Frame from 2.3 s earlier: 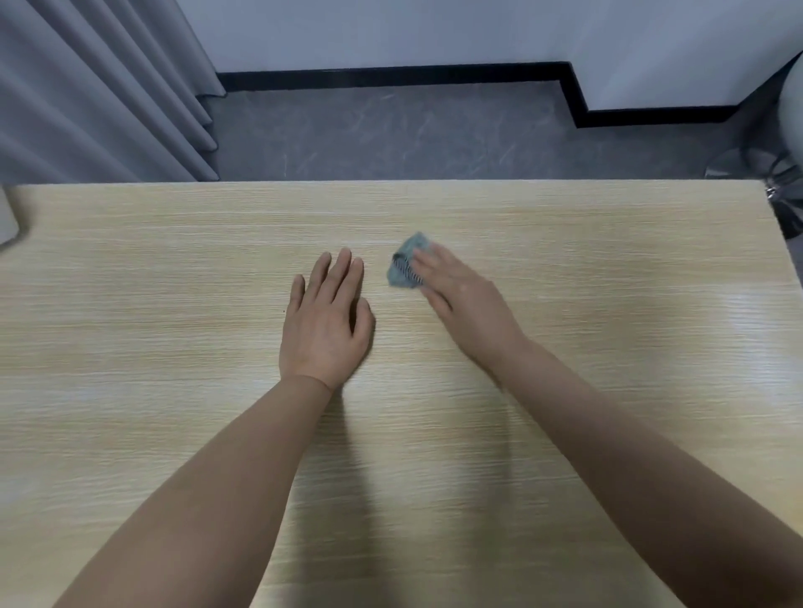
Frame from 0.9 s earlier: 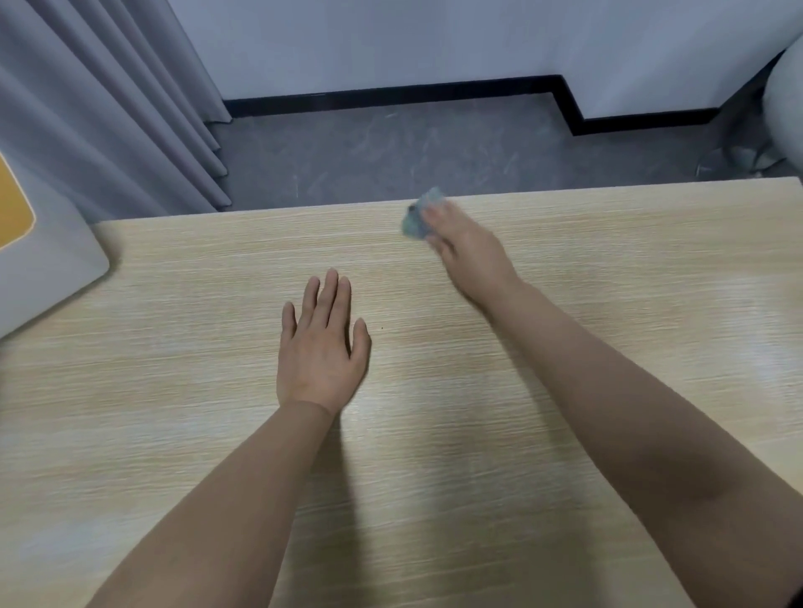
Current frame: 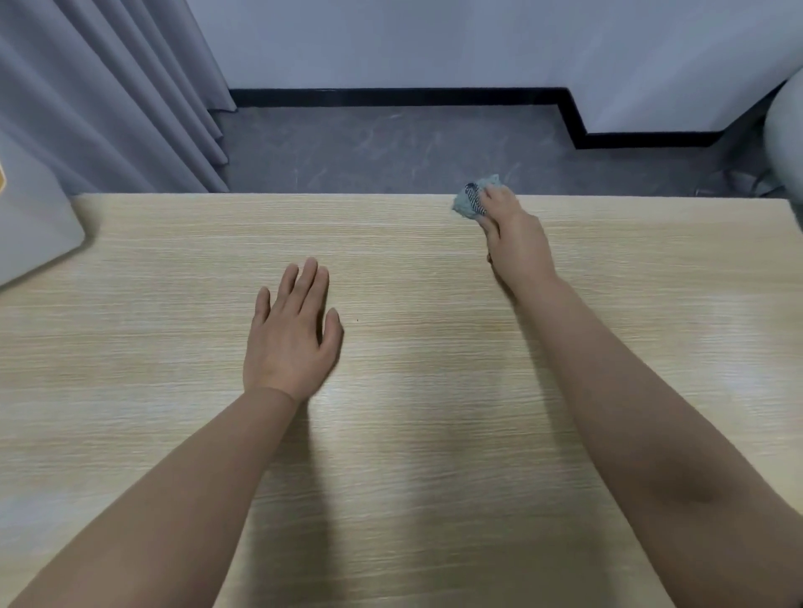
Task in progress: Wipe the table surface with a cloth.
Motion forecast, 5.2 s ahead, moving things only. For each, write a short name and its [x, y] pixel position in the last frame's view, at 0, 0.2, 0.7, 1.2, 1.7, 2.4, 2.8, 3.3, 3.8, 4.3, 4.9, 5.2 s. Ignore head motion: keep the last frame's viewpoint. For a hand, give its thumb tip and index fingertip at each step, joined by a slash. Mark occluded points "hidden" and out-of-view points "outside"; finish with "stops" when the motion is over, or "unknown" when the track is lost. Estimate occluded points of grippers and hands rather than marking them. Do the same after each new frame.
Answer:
blue-green cleaning cloth: [473, 198] [390, 267] [413, 266] [438, 248] [446, 261] [409, 354] [444, 334] [414, 418] [402, 514] [400, 535] [409, 510] [429, 464]
left hand: [331, 308]/[320, 263] [333, 308]/[320, 263] [331, 308]/[320, 264] [329, 307]/[319, 263] [330, 306]/[320, 264] [330, 316]/[324, 276] [336, 417]/[331, 366] [331, 479]/[328, 413] [330, 476]/[326, 414] [331, 474]/[326, 413] [329, 470]/[326, 414] [328, 476]/[326, 422]
right hand: [481, 217]/[479, 191] [410, 287]/[395, 255] [429, 288]/[418, 255] [449, 273]/[442, 241] [461, 281]/[452, 249] [429, 378]/[417, 340] [463, 352]/[446, 320] [446, 435]/[419, 411] [451, 512]/[405, 494] [440, 551]/[398, 535] [452, 528]/[416, 506] [454, 498]/[436, 462]

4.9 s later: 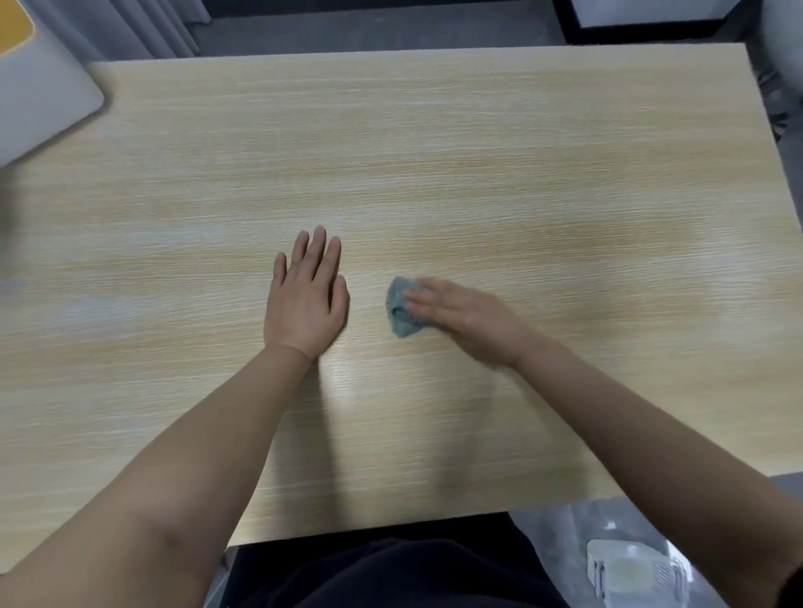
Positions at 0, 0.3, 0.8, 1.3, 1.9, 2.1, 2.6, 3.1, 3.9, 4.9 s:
blue-green cleaning cloth: [403, 307] [416, 271] [450, 259] [448, 275] [441, 304] [415, 420] [422, 428] [423, 436] [410, 432] [308, 501]
left hand: [337, 275]/[331, 235] [337, 276]/[331, 241] [341, 320]/[336, 281] [343, 352]/[336, 308] [342, 383]/[333, 337] [341, 404]/[332, 354] [332, 426]/[330, 372] [321, 473]/[323, 406] [306, 502]/[315, 431] [266, 478]/[273, 410]
right hand: [437, 321]/[408, 301] [438, 295]/[422, 269] [466, 283]/[455, 255] [470, 293]/[456, 265] [462, 331]/[446, 301] [448, 439]/[421, 420] [447, 449]/[428, 417] [446, 466]/[427, 433] [432, 459]/[410, 423] [350, 510]/[306, 499]

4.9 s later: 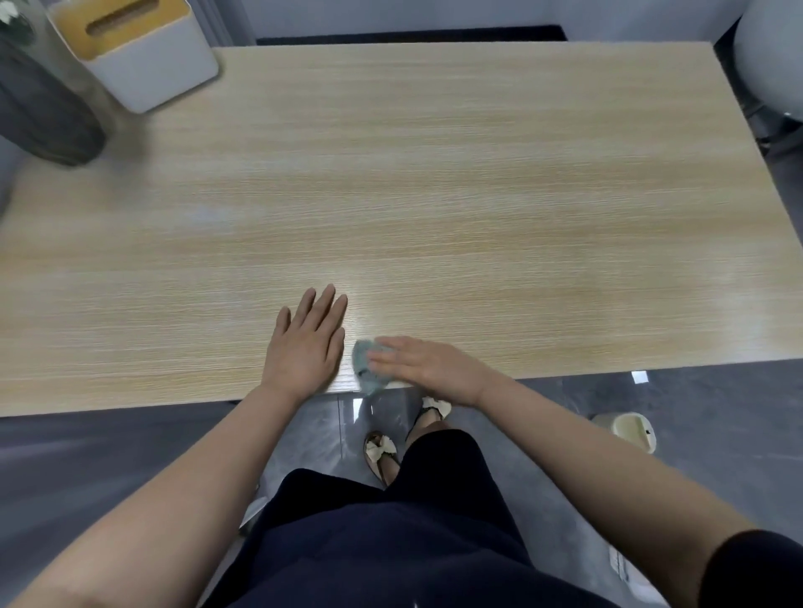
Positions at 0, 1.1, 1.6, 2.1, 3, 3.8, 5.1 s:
blue-green cleaning cloth: [368, 366] [369, 269] [365, 247] [354, 217] [395, 113] [346, 119] [348, 69]
left hand: [341, 329]/[341, 293] [343, 237]/[344, 214] [342, 207]/[342, 190] [334, 184]/[337, 166] [323, 149]/[318, 125] [316, 131]/[312, 114] [316, 131]/[312, 118]
right hand: [402, 378]/[367, 362] [387, 271]/[365, 266] [394, 248]/[366, 241] [373, 219]/[351, 213] [406, 128]/[401, 106] [365, 131]/[348, 115] [356, 80]/[348, 63]

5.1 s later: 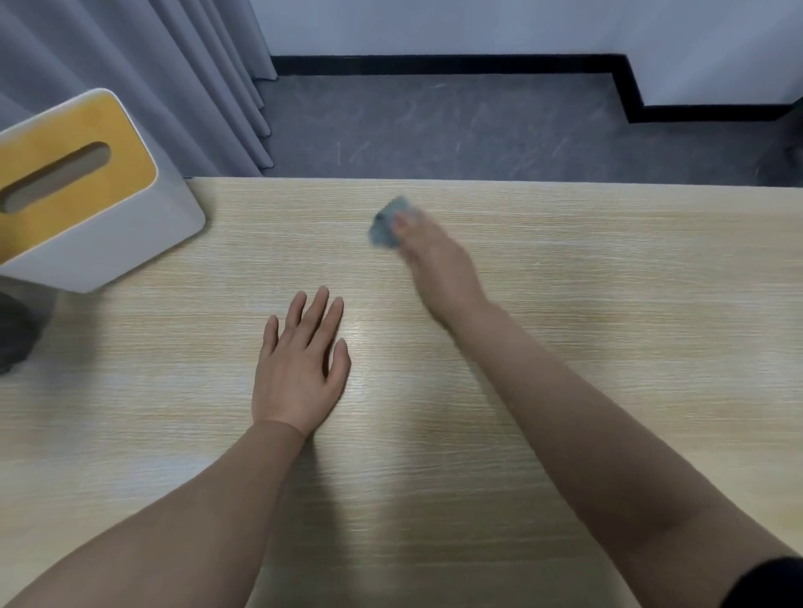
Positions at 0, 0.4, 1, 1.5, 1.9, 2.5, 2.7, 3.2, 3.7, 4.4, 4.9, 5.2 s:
blue-green cleaning cloth: [389, 223] [425, 196] [382, 205] [342, 187] [275, 216] [382, 184] [312, 222] [331, 237] [360, 232] [286, 343] [290, 339] [368, 287]
left hand: [340, 339]/[335, 298] [340, 340]/[337, 297] [248, 329]/[235, 286] [237, 336]/[232, 290] stops
right hand: [401, 241]/[389, 212] [432, 219]/[433, 188] [390, 223]/[391, 192] [351, 205]/[343, 178] [304, 229]/[278, 201] [396, 206]/[391, 176] [324, 234]/[313, 210] [347, 251]/[333, 226] [378, 254]/[366, 219] [326, 364]/[288, 339] [334, 360]/[299, 333] [390, 313]/[375, 282]

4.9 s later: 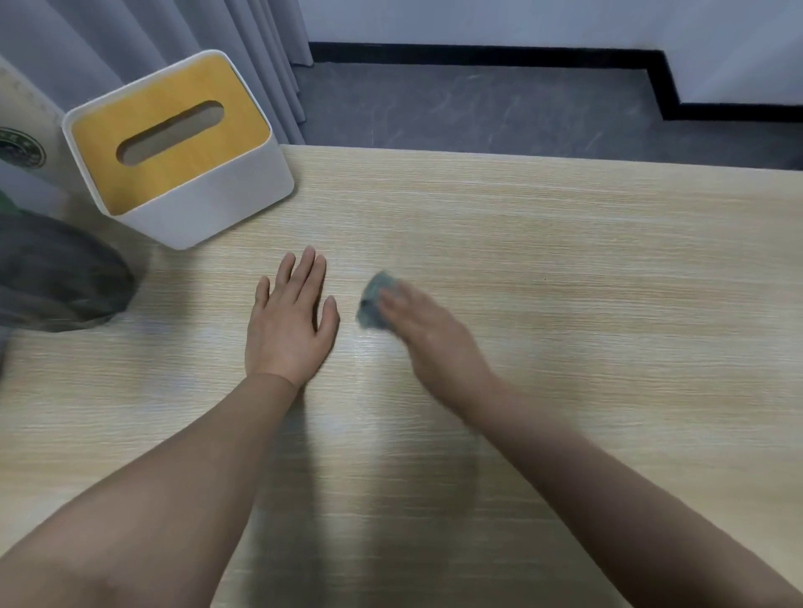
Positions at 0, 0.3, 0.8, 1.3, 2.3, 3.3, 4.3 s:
blue-green cleaning cloth: [374, 302] [448, 256] [401, 334] [347, 480] [389, 432] [428, 473] [406, 539]
left hand: [329, 297]/[318, 254] [327, 295]/[318, 254] [317, 365]/[314, 321] [315, 419]/[312, 362] [294, 510]/[298, 433] outside/[282, 554] outside/[270, 600]
right hand: [415, 324]/[383, 296] [468, 281]/[455, 250] [430, 355]/[407, 327] [372, 498]/[344, 478] [409, 465]/[394, 431] [448, 502]/[435, 463] [430, 568]/[415, 526]

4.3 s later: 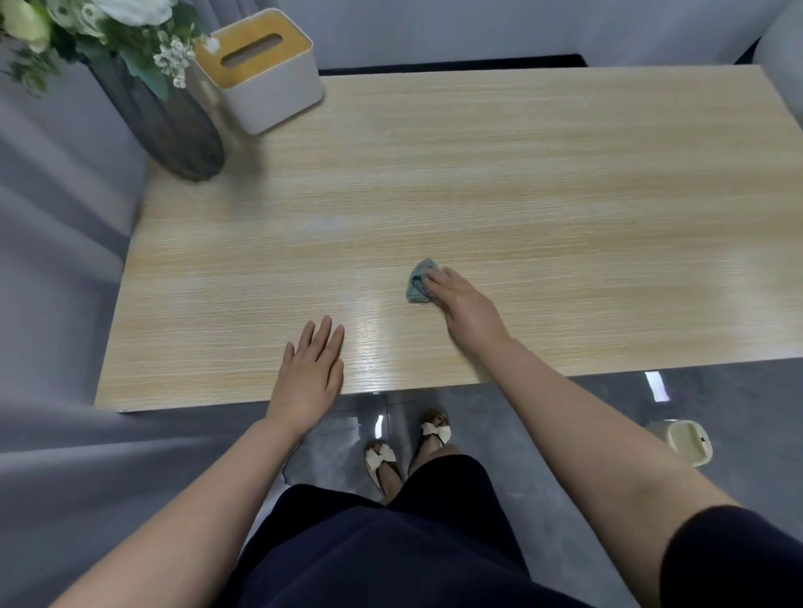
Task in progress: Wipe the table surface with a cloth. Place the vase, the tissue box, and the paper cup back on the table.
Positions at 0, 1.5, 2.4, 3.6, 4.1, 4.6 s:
blue-green cleaning cloth: [422, 282] [400, 385] [400, 260] hidden hidden [418, 259]
dark glass vase with flowers: [166, 123] [166, 123] [166, 123] [164, 114] [199, 116] [379, 91]
left hand: [339, 359]/[337, 324] [341, 363]/[338, 334] [323, 297]/[318, 274] [193, 154]/[147, 124] [221, 156]/[183, 127] [392, 139]/[356, 103]
right hand: [439, 297]/[426, 274] [431, 392]/[400, 381] [400, 266]/[401, 243] [141, 128]/[171, 95] [163, 118]/[199, 97] [350, 87]/[392, 69]

